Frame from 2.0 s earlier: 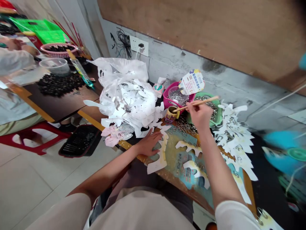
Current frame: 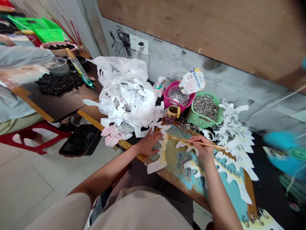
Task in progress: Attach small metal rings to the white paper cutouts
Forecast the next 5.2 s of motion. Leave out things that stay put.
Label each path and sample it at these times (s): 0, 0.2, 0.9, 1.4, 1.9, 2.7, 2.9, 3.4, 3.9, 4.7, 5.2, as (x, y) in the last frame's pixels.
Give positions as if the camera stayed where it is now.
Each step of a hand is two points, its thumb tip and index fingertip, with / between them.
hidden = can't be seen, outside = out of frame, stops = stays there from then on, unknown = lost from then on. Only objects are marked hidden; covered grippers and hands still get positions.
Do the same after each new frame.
long wooden glue brush: (198, 142) (197, 146) (190, 157) (226, 116) (205, 101) (200, 138) (197, 137) (198, 138) (199, 137) (197, 144) (196, 144)
right hand: (193, 142)/(192, 142) (195, 143)/(190, 145) (188, 160)/(186, 155) (215, 112)/(214, 114) (199, 98)/(198, 101) (196, 135)/(195, 136) (194, 135)/(193, 136) (196, 136)/(194, 137) (199, 136)/(197, 137) (199, 140)/(197, 142) (199, 140)/(197, 142)

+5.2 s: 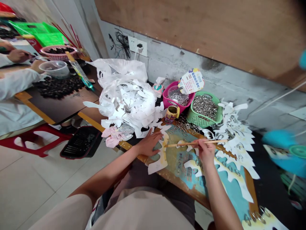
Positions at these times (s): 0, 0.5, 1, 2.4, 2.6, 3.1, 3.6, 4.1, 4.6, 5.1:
long wooden glue brush: (196, 143) (203, 146) (200, 153) (189, 118) (183, 118) (180, 118) stops
left hand: (159, 151)/(164, 141) (159, 151)/(163, 141) (159, 151)/(163, 141) (158, 150)/(162, 141) (158, 150)/(163, 139) (161, 136)/(166, 133) (164, 132)/(167, 131) (160, 133)/(164, 133) stops
right hand: (199, 140)/(197, 141) (202, 144)/(200, 144) (199, 150)/(196, 149) (195, 121)/(193, 119) (185, 117)/(184, 117) (181, 120)/(183, 121) (176, 129)/(176, 129) (175, 129)/(173, 126) (171, 132)/(168, 132) (169, 137)/(165, 136)

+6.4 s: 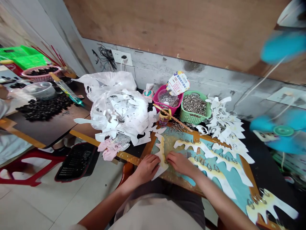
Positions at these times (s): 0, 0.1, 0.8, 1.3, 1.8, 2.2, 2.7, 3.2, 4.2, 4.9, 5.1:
left hand: (159, 165)/(161, 164) (159, 165)/(161, 164) (158, 160)/(161, 159) (156, 159)/(159, 157) (160, 158)/(163, 156) (163, 158)/(163, 160) (163, 156)/(164, 157) (159, 153)/(163, 151) (157, 149)/(162, 147) (155, 149)/(160, 147) (155, 149)/(160, 147)
right hand: (169, 160)/(168, 163) (169, 156)/(168, 159) (168, 135)/(167, 134) (170, 140)/(168, 140) (167, 155)/(166, 155) (168, 158)/(169, 160) (170, 132)/(169, 132) (165, 142)/(166, 143) (167, 144)/(166, 146) (191, 132)/(189, 130) (193, 132)/(191, 131)

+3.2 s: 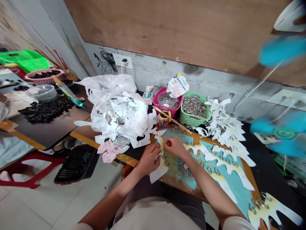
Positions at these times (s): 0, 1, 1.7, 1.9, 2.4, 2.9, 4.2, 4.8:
left hand: (159, 156)/(162, 153) (156, 152)/(162, 149) (154, 152)/(159, 149) (154, 152)/(159, 149) (155, 152)/(160, 151) (154, 149)/(159, 147) (178, 155)/(182, 155) (202, 173)/(197, 181)
right hand: (165, 144)/(166, 145) (167, 146)/(165, 148) (190, 134)/(189, 132) (193, 134)/(191, 133) (191, 133)/(188, 131) (184, 136)/(180, 133) (199, 154)/(187, 145) (249, 217)/(252, 209)

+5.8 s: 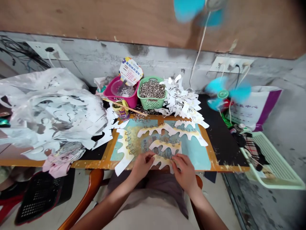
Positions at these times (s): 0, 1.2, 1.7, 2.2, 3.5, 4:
white paper cutout with rings: (167, 145) (194, 148) stops
left hand: (156, 157)/(157, 157) (148, 155)/(148, 153) (147, 155)/(146, 154) (145, 150)/(145, 152) (148, 153)/(147, 153) (147, 153)/(145, 154)
right hand: (175, 162)/(172, 159) (206, 152)/(203, 150) (172, 152)/(170, 150) (177, 172)/(173, 165) (179, 145)/(181, 137) (193, 134)/(197, 126)

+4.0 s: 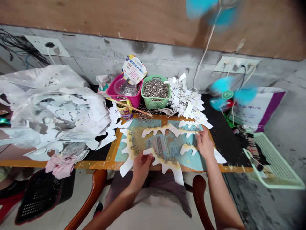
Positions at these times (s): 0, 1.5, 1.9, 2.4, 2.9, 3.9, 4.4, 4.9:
white paper cutout with rings: (164, 164) (163, 163) (164, 163) (164, 160) (165, 161) (177, 163) stops
white paper cutout with rings: (197, 149) (197, 149) (197, 149) (208, 151) stops
left hand: (153, 154)/(150, 154) (147, 153)/(145, 150) (148, 152)/(148, 147) (150, 145)/(150, 141) (148, 147)/(148, 141) (119, 157)/(117, 148) (93, 127)/(98, 124) (44, 88)/(42, 90)
right hand: (198, 135)/(202, 126) (225, 144)/(226, 135) (225, 157)/(226, 149) (224, 158)/(227, 154) (183, 173)/(184, 162) unknown

